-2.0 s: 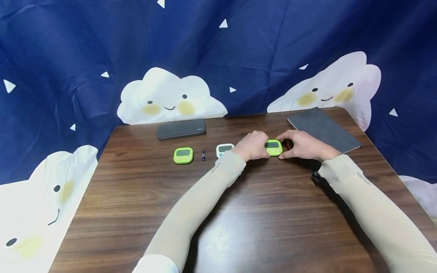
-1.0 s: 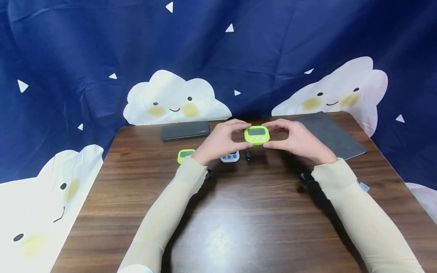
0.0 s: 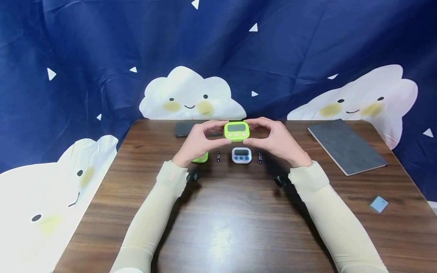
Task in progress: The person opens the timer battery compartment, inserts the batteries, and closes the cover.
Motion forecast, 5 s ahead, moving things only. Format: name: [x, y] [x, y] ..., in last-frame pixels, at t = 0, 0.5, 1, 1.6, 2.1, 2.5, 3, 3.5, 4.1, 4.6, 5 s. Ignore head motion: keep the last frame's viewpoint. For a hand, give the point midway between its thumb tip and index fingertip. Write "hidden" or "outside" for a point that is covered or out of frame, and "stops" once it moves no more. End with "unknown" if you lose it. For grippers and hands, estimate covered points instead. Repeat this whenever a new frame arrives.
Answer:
lime green digital timer: [237, 131] [237, 131] [234, 126] [236, 127] [237, 126] [237, 128] [239, 129] [238, 126] [241, 134] [237, 122] [235, 125]
left hand: [235, 133] [235, 133] [231, 128] [232, 127] [233, 125] [232, 123] [238, 129] [236, 128] [239, 133] [234, 123] [236, 128]
right hand: [248, 132] [249, 132] [249, 128] [250, 128] [252, 127] [251, 124] [252, 125] [250, 128] [255, 133] [250, 126] [250, 127]

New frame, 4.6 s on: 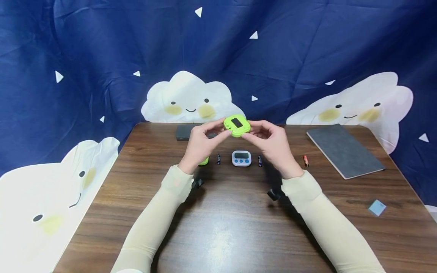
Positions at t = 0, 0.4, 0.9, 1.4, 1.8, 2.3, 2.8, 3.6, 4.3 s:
lime green digital timer: [237, 125] [235, 128] [237, 132] [239, 136] [241, 138] [241, 140] [240, 138] [237, 135] [236, 135]
lime green battery cover: hidden hidden hidden hidden hidden [250, 141] [252, 139] [309, 167] [312, 185]
left hand: [234, 126] [237, 131] [238, 132] [241, 137] [243, 139] [244, 141] [242, 140] [239, 137] [239, 137]
right hand: [250, 129] [250, 130] [252, 130] [252, 132] [254, 133] [254, 134] [255, 133] [310, 161] [315, 180]

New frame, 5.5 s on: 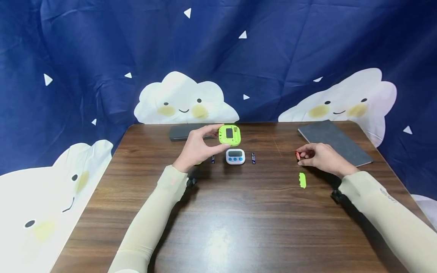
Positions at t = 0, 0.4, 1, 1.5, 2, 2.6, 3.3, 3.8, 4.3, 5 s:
red battery: [298, 155] [288, 149] [237, 132] [234, 133] [232, 131] [234, 130] [233, 130] stops
right hand: [301, 158] [291, 151] [243, 136] [240, 136] [242, 132] [241, 132] [239, 131] [240, 130] [269, 144] [308, 178]

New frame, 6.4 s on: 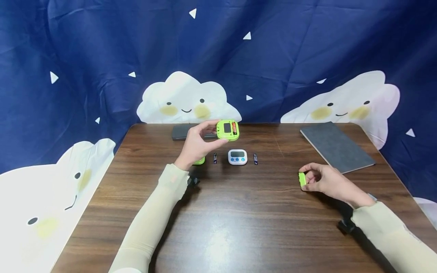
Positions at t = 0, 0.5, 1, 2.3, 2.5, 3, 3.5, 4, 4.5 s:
lime green battery cover: [302, 180] [267, 143] [238, 126] [233, 128] stops
right hand: [304, 180] [271, 143] [242, 126] [237, 128] stops

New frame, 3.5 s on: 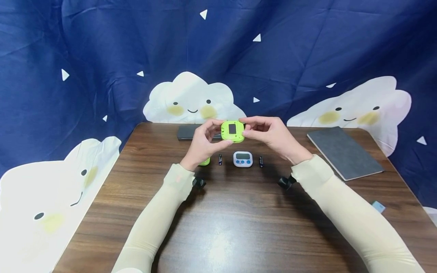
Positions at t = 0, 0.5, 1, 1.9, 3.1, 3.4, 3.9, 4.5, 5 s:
lime green digital timer: [232, 131] [232, 131] [230, 130] [233, 129] [239, 130] [239, 130] [238, 131] [258, 140] [291, 155]
left hand: [234, 132] [233, 133] [232, 131] [233, 130] [237, 133] [237, 133] [236, 134] [257, 143] [287, 157]
right hand: [247, 128] [247, 129] [245, 129] [244, 134] [253, 127] [250, 132] [249, 134] [268, 143] [298, 158]

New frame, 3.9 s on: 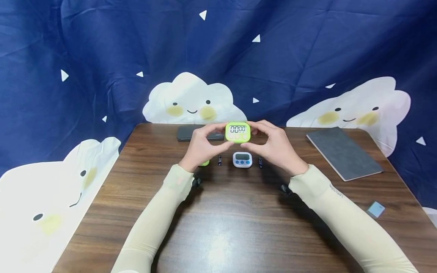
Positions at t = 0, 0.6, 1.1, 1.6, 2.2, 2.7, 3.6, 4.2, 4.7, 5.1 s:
lime green digital timer: [238, 132] [257, 141] [291, 155] [292, 159] [288, 159] stops
white digital timer with blue buttons: [242, 159] [242, 159] [242, 159] [242, 159] [242, 159] [242, 159] [242, 159] [245, 130] [244, 126] [245, 126]
left hand: [236, 134] [257, 144] [286, 158] [286, 165] [254, 147] [240, 156] [241, 161] [242, 132] [239, 129] [239, 129]
right hand: [248, 135] [267, 143] [297, 158] [297, 163] [289, 151] [254, 156] [251, 160] [254, 134] [254, 128] [254, 128]

